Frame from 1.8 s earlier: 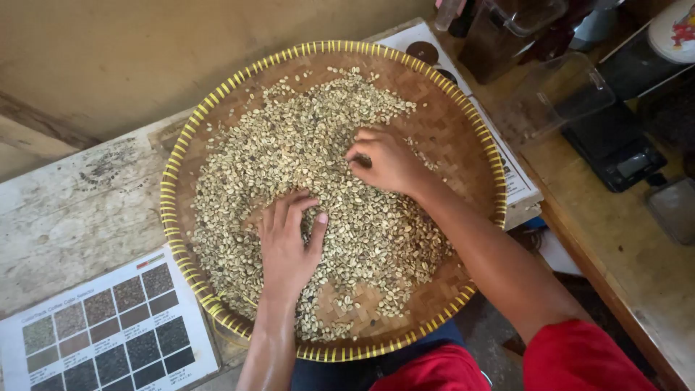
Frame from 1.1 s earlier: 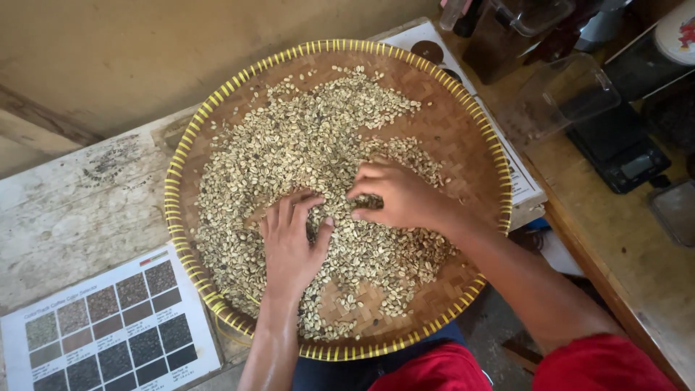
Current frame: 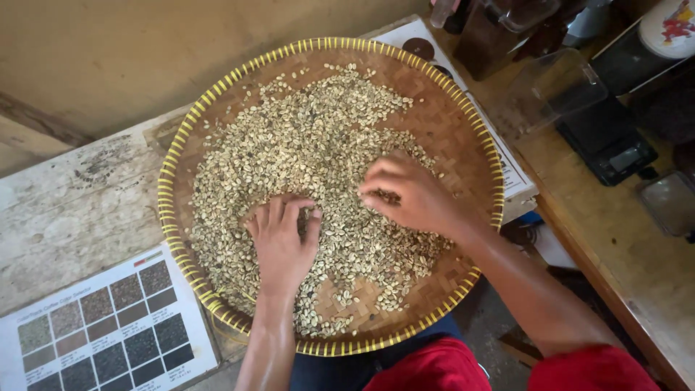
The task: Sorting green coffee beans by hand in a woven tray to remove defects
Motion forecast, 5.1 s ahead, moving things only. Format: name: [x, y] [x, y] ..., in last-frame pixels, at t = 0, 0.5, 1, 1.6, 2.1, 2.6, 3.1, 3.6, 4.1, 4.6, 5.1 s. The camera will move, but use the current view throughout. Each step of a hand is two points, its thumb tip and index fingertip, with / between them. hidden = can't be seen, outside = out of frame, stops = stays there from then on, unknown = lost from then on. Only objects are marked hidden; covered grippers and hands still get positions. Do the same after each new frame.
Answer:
right hand: [364, 201]/[361, 194] [392, 237]/[389, 239] [381, 258]/[385, 257] [422, 223]/[408, 220] [588, 73]/[584, 70] [434, 222]/[428, 199] [397, 177]/[394, 144] [377, 186]/[358, 173] [425, 261]/[421, 259] [426, 261]/[423, 255] [423, 265]/[423, 260]

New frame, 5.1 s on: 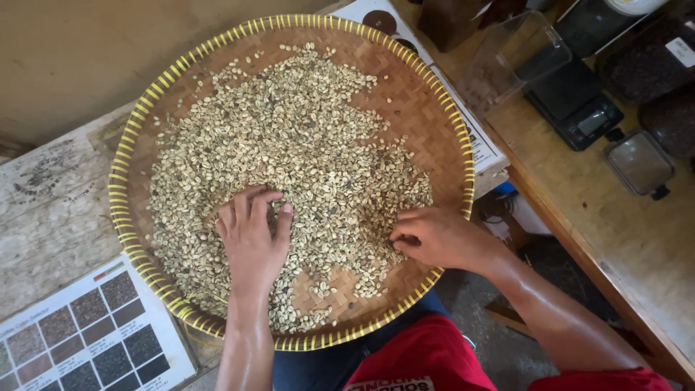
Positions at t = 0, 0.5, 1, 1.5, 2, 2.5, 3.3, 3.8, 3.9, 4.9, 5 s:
right hand: [397, 247]/[397, 243] [411, 208]/[398, 208] [419, 183]/[389, 174] [409, 211]/[391, 203] [398, 223]/[392, 216] [386, 239]/[386, 236] [414, 183]/[399, 187] [396, 210]/[390, 204] [390, 222]/[383, 214] [409, 181]/[397, 187] [405, 172]/[380, 174]

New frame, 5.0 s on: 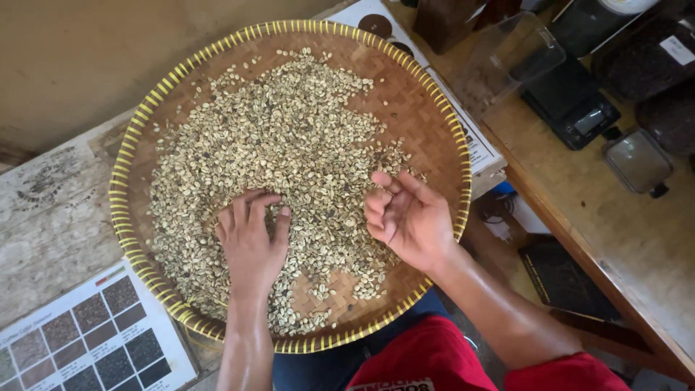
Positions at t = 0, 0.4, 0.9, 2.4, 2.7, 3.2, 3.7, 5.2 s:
left hand: [285, 210]/[278, 201] [287, 210]/[278, 200] [286, 210]/[278, 199] [280, 210]/[277, 200] [268, 208]/[267, 196] [274, 208]/[256, 187] [280, 209]/[264, 191] [278, 209]/[265, 190]
right hand: [403, 176]/[377, 178] [387, 190]/[364, 162] [390, 215]/[370, 158] [313, 181]/[308, 141] [312, 281]/[286, 235] [325, 168]/[315, 144] [318, 190]/[307, 160] [341, 105]/[334, 99]

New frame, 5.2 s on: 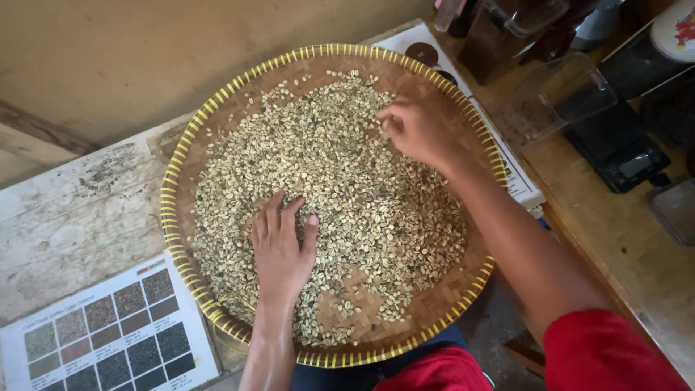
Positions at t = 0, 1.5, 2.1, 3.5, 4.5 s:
right hand: [385, 126]/[378, 120] [362, 162]/[353, 157] [342, 161]/[339, 157] [341, 155]/[335, 147] [359, 114]/[357, 130]

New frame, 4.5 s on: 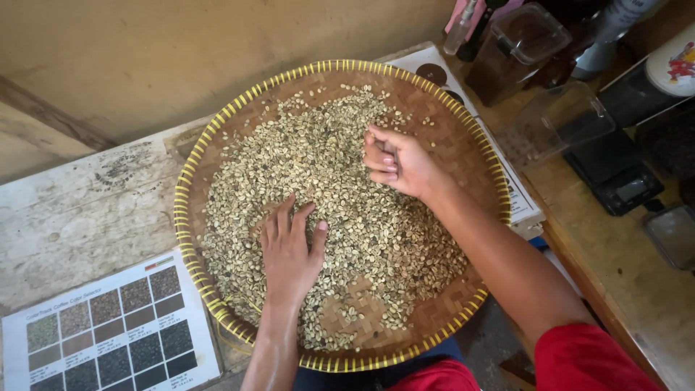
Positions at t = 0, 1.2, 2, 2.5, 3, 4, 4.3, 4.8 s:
right hand: [373, 127]/[371, 141] [352, 158]/[347, 154] [357, 141]/[350, 142] [364, 159]/[357, 154] [352, 163]/[346, 157] [364, 138]/[356, 144] [366, 159]/[358, 158] [354, 206]/[352, 212]

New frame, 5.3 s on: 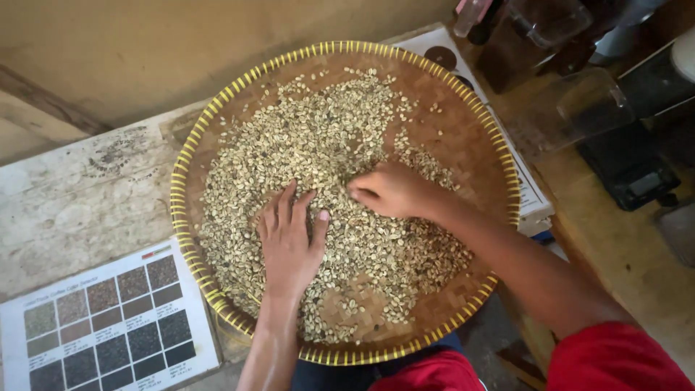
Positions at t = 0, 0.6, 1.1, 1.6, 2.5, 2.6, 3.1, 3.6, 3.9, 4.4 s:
right hand: [358, 197]/[357, 202] [424, 143]/[411, 141] [594, 73]/[579, 97] [422, 174]/[416, 148] [355, 231]/[331, 200] [359, 224]/[335, 193] [403, 237]/[412, 192] [429, 193]/[421, 182] [414, 183]/[410, 178] [407, 185]/[404, 177]

